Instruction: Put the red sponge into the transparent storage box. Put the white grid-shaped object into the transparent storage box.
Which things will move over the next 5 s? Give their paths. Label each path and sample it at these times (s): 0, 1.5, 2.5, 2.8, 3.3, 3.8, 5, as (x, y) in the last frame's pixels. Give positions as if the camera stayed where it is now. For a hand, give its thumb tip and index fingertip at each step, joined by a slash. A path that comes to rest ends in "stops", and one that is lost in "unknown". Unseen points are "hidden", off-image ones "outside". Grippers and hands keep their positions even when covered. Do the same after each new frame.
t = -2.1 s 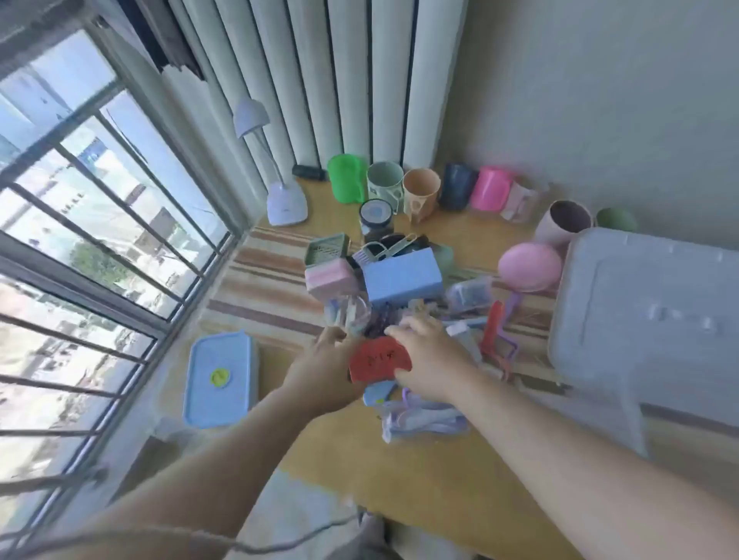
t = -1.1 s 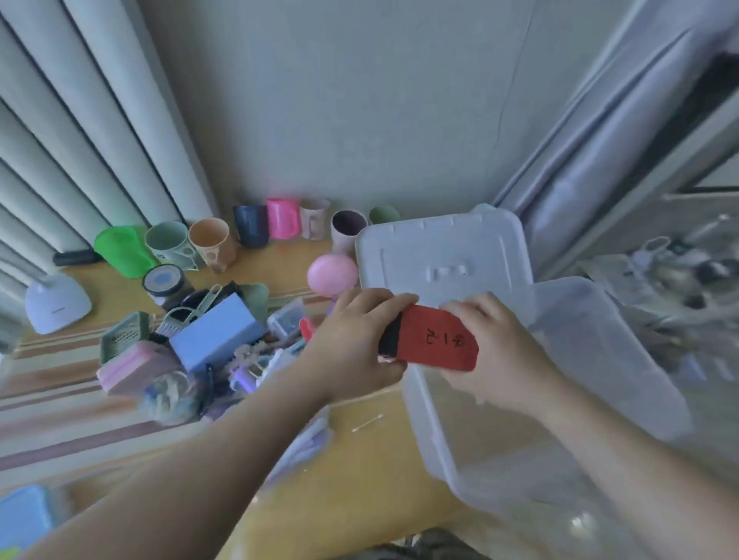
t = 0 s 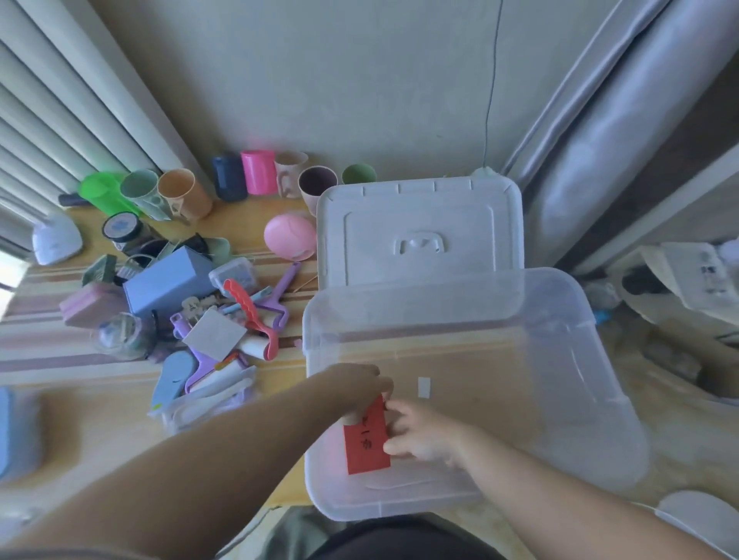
red rectangular sponge with black end: (366, 436) (360, 435) (360, 435) (384, 404) (381, 407) (387, 398) (389, 385)
white grid-shaped block: (215, 335) (215, 345) (386, 353) (381, 347) (365, 352) hidden (360, 349)
blue rounded tape dispenser: (173, 379) (181, 370) (327, 319) (346, 333) (345, 334) (383, 364) (379, 438)
left hand: (347, 408)/(381, 392) (179, 387)/(169, 353) (316, 345)/(326, 282) (332, 357)/(344, 295) (335, 361)/(346, 297) (365, 389)/(378, 332) (351, 391)/(365, 381)
right hand: (388, 453)/(376, 409) (231, 367)/(213, 326) (388, 380)/(391, 342) (384, 372)/(389, 329) (364, 382)/(374, 340) (393, 401)/(387, 357) (388, 429)/(403, 437)

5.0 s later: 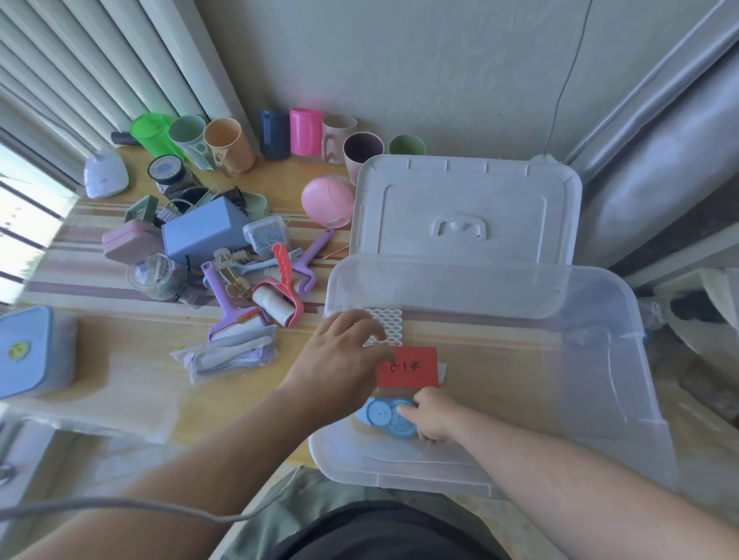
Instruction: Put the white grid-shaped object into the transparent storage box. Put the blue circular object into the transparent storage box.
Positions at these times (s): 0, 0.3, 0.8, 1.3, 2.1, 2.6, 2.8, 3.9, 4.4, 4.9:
clear packet of pastel items: (229, 354) (229, 354) (229, 354) (202, 357) (235, 309) (436, 412) (418, 416) stops
gold hair claw clip: (234, 283) (234, 283) (234, 283) (234, 283) (302, 291) (373, 300) (422, 337) (441, 330) (416, 327) (412, 329)
left hand: (370, 364)/(385, 357) (333, 352)/(333, 326) (226, 366)/(222, 331) (175, 356)/(194, 348) (222, 278)/(225, 267) (370, 302)/(375, 273) (434, 341)/(424, 332) (442, 366)/(434, 305) (421, 410)/(415, 373) (362, 317)/(376, 310)
right hand: (399, 409)/(413, 419) (414, 433)/(401, 384) (241, 331)/(233, 321) (229, 375)/(217, 336) (248, 342)/(247, 285) (462, 430)/(451, 400) (449, 430)/(437, 417) (444, 341)/(440, 319) (413, 327)/(424, 327) (424, 323)/(420, 307)

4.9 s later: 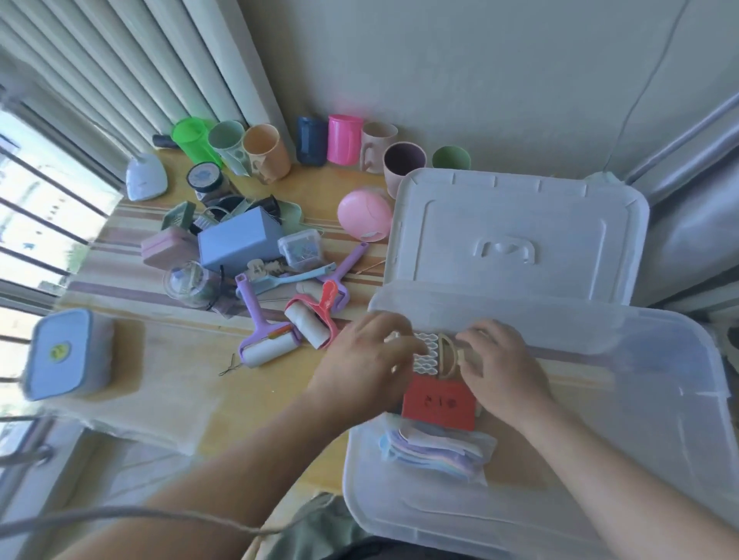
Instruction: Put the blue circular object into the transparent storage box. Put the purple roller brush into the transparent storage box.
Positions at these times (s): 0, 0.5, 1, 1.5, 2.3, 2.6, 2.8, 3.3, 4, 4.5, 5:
purple roller with white roll: (264, 334) (264, 334) (259, 340) (251, 356) (504, 364) (566, 403) (604, 414) (532, 450) (514, 447) stops
pink roller with white roll: (314, 318) (314, 318) (314, 318) (314, 318) (314, 318) (314, 318) (314, 318) (314, 318) (314, 318) (300, 318) (285, 357)
left hand: (404, 354)/(420, 348) (226, 358)/(241, 345) (229, 328)/(255, 309) (226, 350)/(232, 338) (454, 383)/(464, 355) (568, 479)/(551, 446) (581, 511)/(579, 476) (477, 453)/(486, 438) (435, 388)/(455, 386) (244, 319)/(261, 306) (285, 286)/(310, 268)
right hand: (465, 357)/(462, 339) (281, 341)/(269, 335) (280, 325)/(272, 319) (315, 311)/(315, 301) (465, 410)/(461, 401) (547, 419)/(541, 408) (581, 424)/(581, 432) (556, 460)/(560, 466) (509, 400)/(501, 387) (288, 277)/(313, 267) (299, 356)/(298, 373)

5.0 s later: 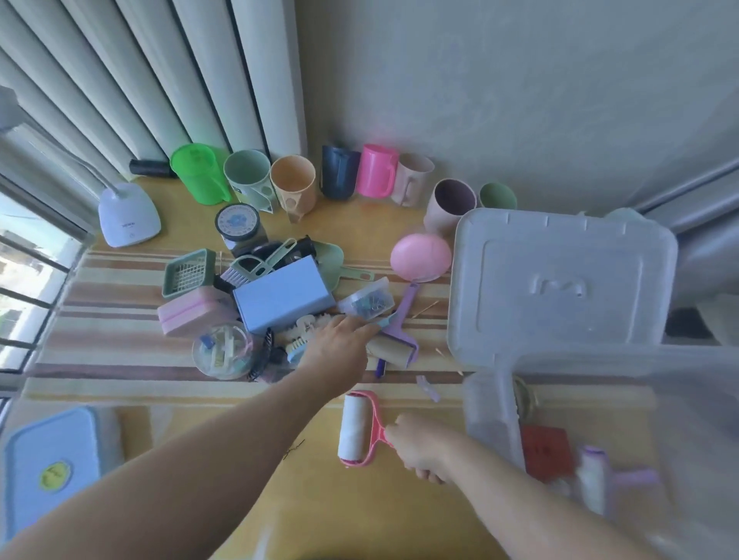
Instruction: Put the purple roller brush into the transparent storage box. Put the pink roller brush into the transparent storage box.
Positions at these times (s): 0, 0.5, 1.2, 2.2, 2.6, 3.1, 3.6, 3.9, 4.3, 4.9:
pink roller with white roll: (364, 428) (374, 463) (620, 489) (543, 500) stops
purple roller with bare cardboard core: (393, 338) (401, 385) (416, 364) (577, 469) (592, 506) (575, 504) (586, 497) (594, 497) stops
cream hair claw clip: (305, 328) (305, 328) (305, 328) (305, 328) (305, 328) (305, 328) (305, 328) (305, 328) (305, 328) (302, 363)
left hand: (356, 348)/(378, 323) (393, 381)/(392, 360) (432, 382)/(426, 374) (624, 509)/(608, 480) (609, 515)/(600, 500) (621, 519)/(612, 480) (616, 495)/(605, 450) (615, 511)/(628, 441) (363, 399)/(363, 371) (314, 361)/(307, 318)
right hand: (397, 431)/(400, 451) (413, 460)/(407, 454) (673, 505)/(658, 488) (646, 473)/(621, 463) (641, 524)/(623, 508) (632, 524)/(635, 517) (637, 511)/(606, 459) (627, 533)/(592, 439) (537, 411)/(521, 389) (349, 348)/(343, 345)

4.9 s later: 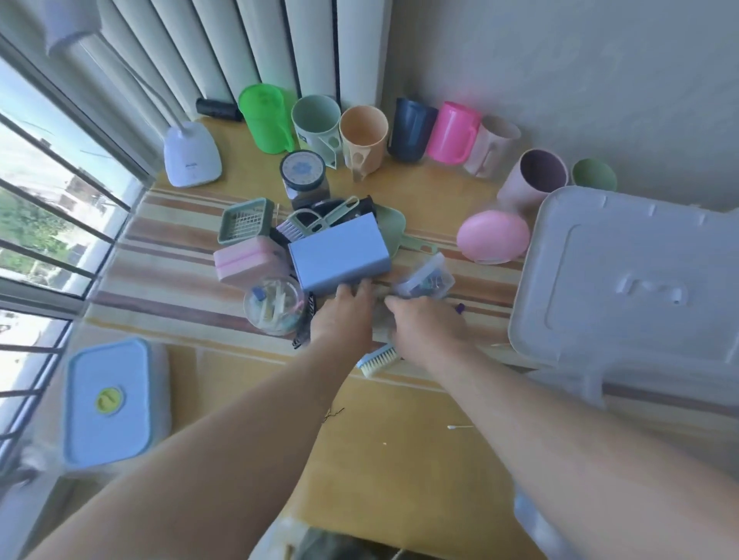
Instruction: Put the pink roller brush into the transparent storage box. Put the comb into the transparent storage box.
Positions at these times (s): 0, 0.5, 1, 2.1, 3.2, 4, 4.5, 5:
cream hair claw clip: (356, 332) (347, 367) (268, 396) (696, 456) (688, 464) (633, 419) stops
black hair clip: (305, 323) (305, 323) (306, 346) (648, 421) (614, 405) stops
light blue long-handled brush: (383, 356) (383, 356) (383, 356) (383, 356) (383, 356) (383, 356) (383, 356) (407, 354)
left hand: (362, 330)/(361, 284) (331, 392)/(334, 366) (263, 422)/(264, 386) (712, 490)/(715, 442) (683, 449)/(714, 404) (669, 478)/(681, 456) (490, 388)/(491, 365) (293, 412)/(299, 381)
right hand: (404, 322)/(397, 318) (391, 338)/(382, 334) (316, 351)/(314, 339) (664, 417)/(660, 431) (710, 452)/(708, 457) (678, 434)/(667, 409) (571, 388)/(552, 368) (410, 380)/(392, 368)

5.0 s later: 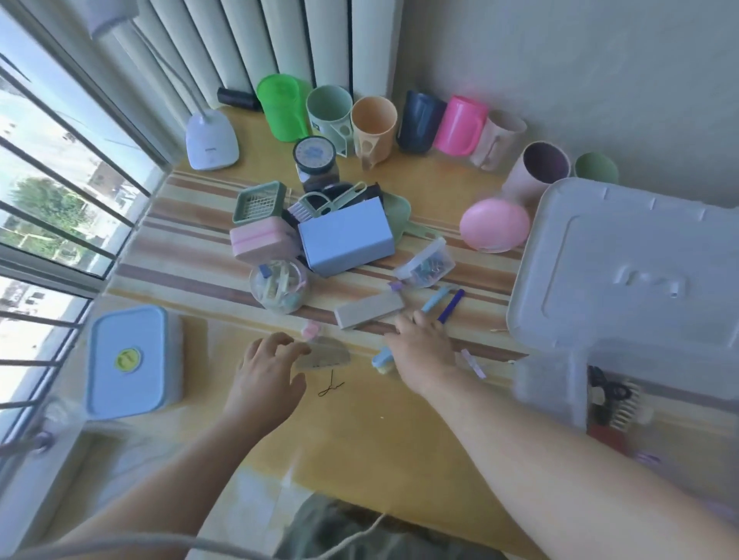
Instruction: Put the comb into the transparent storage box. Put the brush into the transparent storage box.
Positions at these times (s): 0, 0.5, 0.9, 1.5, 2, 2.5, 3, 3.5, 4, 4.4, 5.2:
light blue long-handled brush: (406, 331) (420, 334) (699, 375) (684, 432) (663, 439) stops
translucent gray rectangular case: (368, 308) (376, 308) (485, 319) (686, 456) (689, 449) (678, 407) (652, 412) (671, 412) stops
left hand: (297, 380)/(304, 353) (355, 334)/(357, 309) (477, 369)/(479, 307) (692, 498)/(697, 434) (725, 466)/(707, 456) (699, 463)/(689, 427) (661, 467)/(673, 433) (514, 349)/(532, 321) (287, 363)/(308, 320) (297, 349)/(299, 342) (378, 310)/(379, 305)
right hand: (409, 358)/(392, 346) (442, 345)/(434, 345) outside/(736, 378) (655, 447)/(640, 442) (720, 494)/(708, 435) outside/(737, 419) (698, 437)/(685, 409) (598, 351)/(588, 319) (338, 367)/(338, 350) (327, 365)/(331, 345) (466, 364)/(468, 350)

